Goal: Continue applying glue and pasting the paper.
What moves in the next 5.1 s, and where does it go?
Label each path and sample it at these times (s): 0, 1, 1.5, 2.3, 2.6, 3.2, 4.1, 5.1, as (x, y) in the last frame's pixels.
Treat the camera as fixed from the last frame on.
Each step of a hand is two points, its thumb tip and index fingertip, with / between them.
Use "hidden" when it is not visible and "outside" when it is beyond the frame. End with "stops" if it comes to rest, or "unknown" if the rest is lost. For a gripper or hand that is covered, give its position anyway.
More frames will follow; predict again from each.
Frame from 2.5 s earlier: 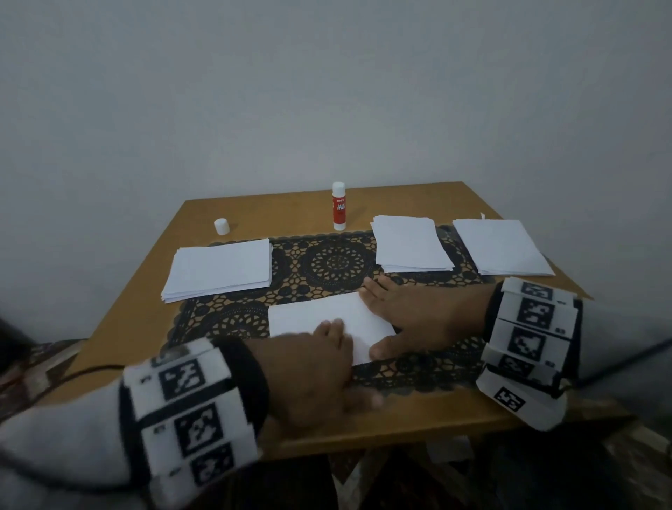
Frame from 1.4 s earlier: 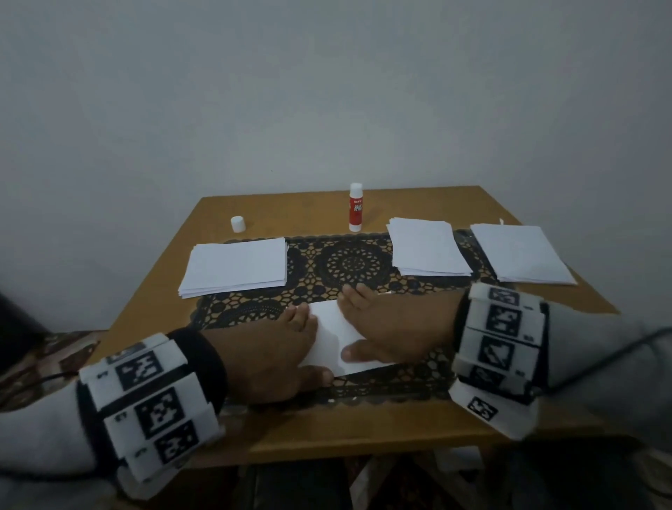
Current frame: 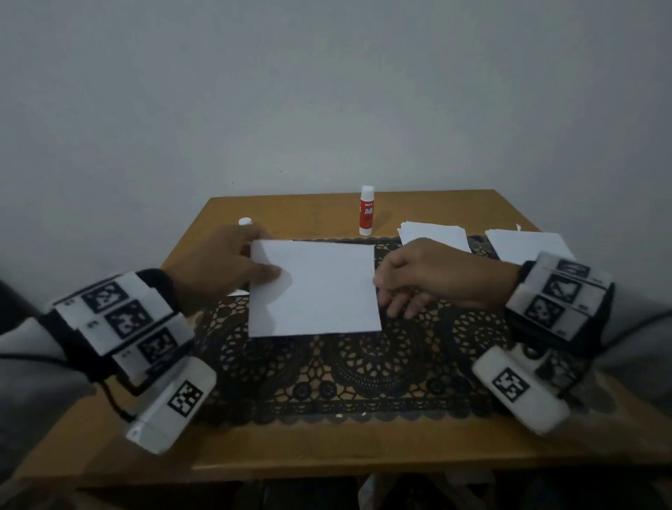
white glued paper sheet: (314, 288) (246, 268) stops
white paper sheet: (435, 234) (435, 234) (435, 234) (440, 247) (443, 250) (449, 253) (415, 291) (362, 318)
left hand: (279, 272)/(278, 259) (217, 301)/(216, 271) (215, 300)/(214, 273) (436, 270)/(436, 245) (435, 270)/(433, 261) (439, 269)/(442, 257) (370, 289)/(389, 295) (334, 329)/(355, 308)
right hand: (372, 281)/(378, 289) (272, 281)/(280, 258) (280, 285)/(283, 263) (457, 264)/(465, 270) (456, 267)/(466, 271) (474, 246)/(480, 250) (478, 242)/(482, 248) (428, 243)/(434, 247)

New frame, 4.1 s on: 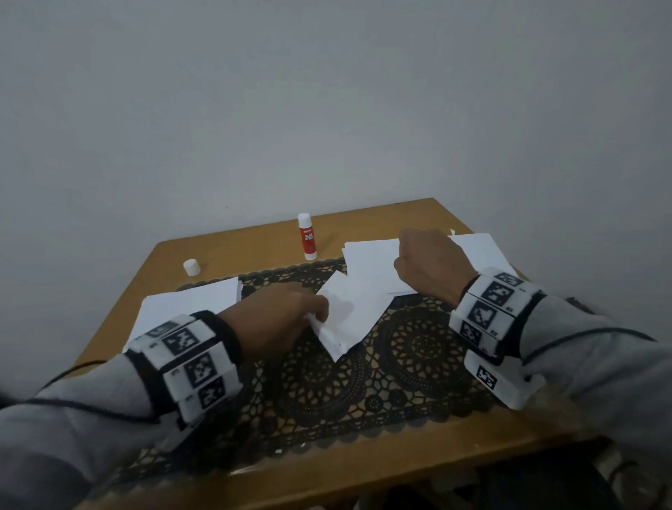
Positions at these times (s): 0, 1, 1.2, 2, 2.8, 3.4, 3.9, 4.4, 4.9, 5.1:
white paper sheet: (352, 310) (303, 346) (304, 346) (307, 343) (298, 348) (307, 346) stops
red and white glue stick: (308, 237) (308, 237) (308, 237) (295, 247) (275, 307) (334, 280) (327, 273) (329, 270) (336, 281) (341, 294)
left hand: (307, 315)/(328, 318) (274, 362)/(296, 337) (276, 362)/(297, 335) (288, 375)/(291, 353) (307, 410)/(301, 344) (294, 377)/(304, 351) (300, 375)/(303, 356) (302, 373)/(297, 358) (303, 365)/(318, 335) (305, 366)/(322, 333)
right hand: (407, 254)/(411, 259) (361, 262)/(368, 265) (315, 253)/(329, 243) (283, 247)/(301, 244) (258, 311)/(271, 308) (320, 288)/(332, 282) (311, 267)/(331, 251) (317, 260)/(337, 254) (323, 279)/(331, 273) (328, 297)/(329, 300)

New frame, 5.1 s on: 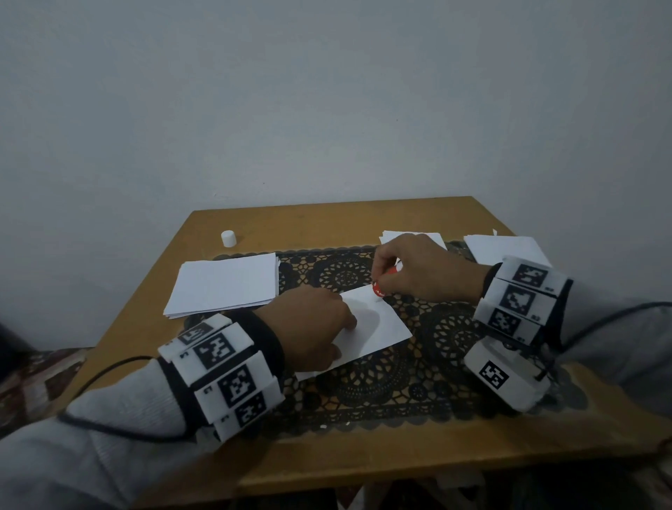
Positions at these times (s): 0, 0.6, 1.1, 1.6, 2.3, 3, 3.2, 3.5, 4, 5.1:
white paper sheet: (351, 329) (349, 329) (343, 329) (342, 329) (342, 330) (326, 324) (327, 325) (328, 325) (328, 326) (340, 341)
red and white glue stick: (385, 281) (407, 309) (403, 281) (412, 284) (407, 283) (384, 268) (365, 262) (359, 269) (357, 304) (405, 265)
left hand: (348, 347)/(364, 317) (347, 342)/(362, 319) (348, 336)/(333, 296) (348, 332)/(332, 294) (337, 323)/(333, 287) (328, 333)/(327, 298) (333, 339)/(326, 301) (332, 340)/(326, 303) (331, 339)/(325, 303) (303, 324)/(334, 314)
right hand: (373, 282)/(374, 286) (393, 314)/(391, 319) (384, 286)/(396, 277) (396, 268)/(411, 265) (396, 259)/(404, 268) (371, 250)/(387, 258) (350, 249)/(366, 252) (346, 262)/(355, 260) (343, 304)/(354, 301) (390, 251)/(404, 258)

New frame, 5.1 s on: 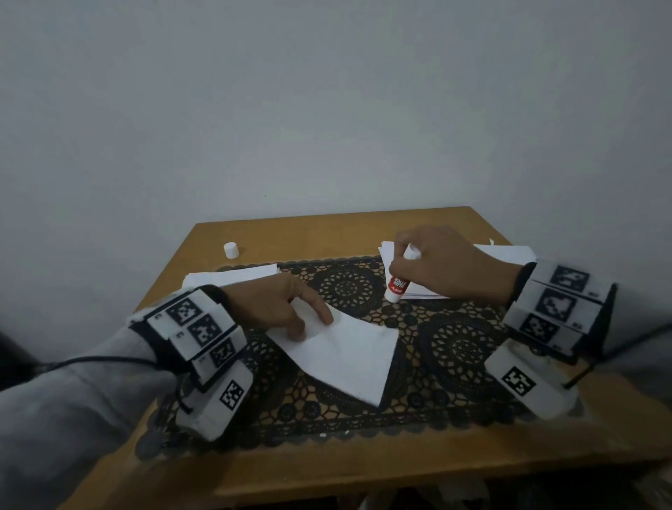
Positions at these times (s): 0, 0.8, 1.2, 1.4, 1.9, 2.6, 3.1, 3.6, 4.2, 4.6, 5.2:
white paper sheet: (509, 254) (509, 254) (509, 254) (509, 254) (509, 254) (509, 254) (509, 254) (509, 274) (504, 277) (500, 272) (499, 274)
red and white glue stick: (401, 276) (388, 313) (394, 343) (406, 325) (407, 225) (359, 230) stops
left hand: (303, 333)/(333, 323) (325, 353)/(334, 320) stops
right hand: (387, 262)/(400, 268) (374, 303)/(385, 310) (374, 332)/(390, 341) (401, 308)/(413, 315) (412, 227)/(401, 239) (356, 243)/(365, 229) (406, 229)/(410, 211) (495, 305)/(496, 286) (499, 269)/(494, 283) (487, 295)/(494, 288) (484, 296)/(493, 287)

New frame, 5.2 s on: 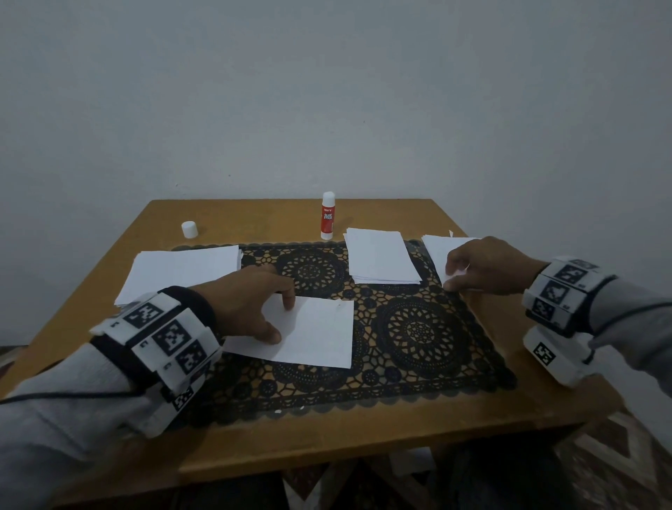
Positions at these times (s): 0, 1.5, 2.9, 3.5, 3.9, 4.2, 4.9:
white paper sheet: (449, 256) (407, 209) (278, 320) (278, 324) (276, 325) (266, 330) (270, 329)
left hand: (286, 337)/(296, 306) (301, 266)/(298, 232) (261, 300)/(228, 305) (261, 307)/(233, 308) (265, 312)/(247, 284) (264, 312)/(248, 310) (262, 314)/(248, 309)
right hand: (439, 283)/(448, 275) (437, 194)/(443, 200) (338, 300)/(354, 309) (340, 306)/(353, 308) (327, 321)/(341, 314) (339, 365)/(358, 345) (235, 348)/(269, 325)

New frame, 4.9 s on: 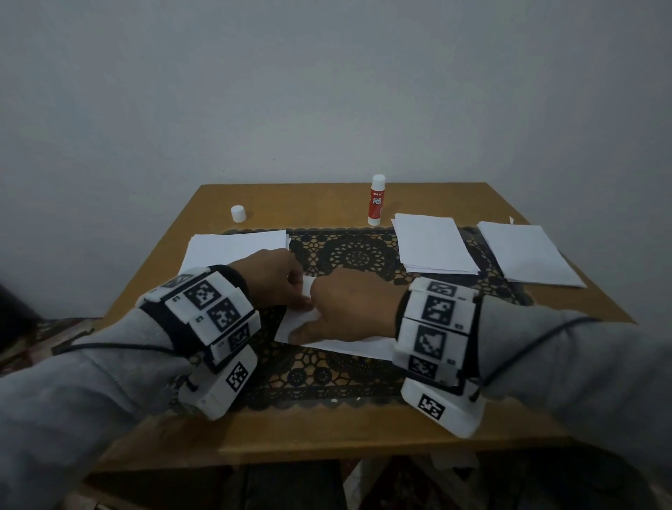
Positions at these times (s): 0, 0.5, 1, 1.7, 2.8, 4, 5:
left hand: (312, 300)/(298, 295) (313, 300)/(297, 297) (314, 301)/(297, 295) (313, 299)/(297, 296) (292, 286)/(291, 274) (292, 289)/(304, 272) (323, 305)/(318, 271)
right hand: (289, 333)/(324, 312) (339, 342)/(383, 318) (371, 403)/(357, 324) (328, 366)/(324, 297) (305, 350)/(303, 292) (392, 344)/(392, 292) (377, 323)/(383, 285)

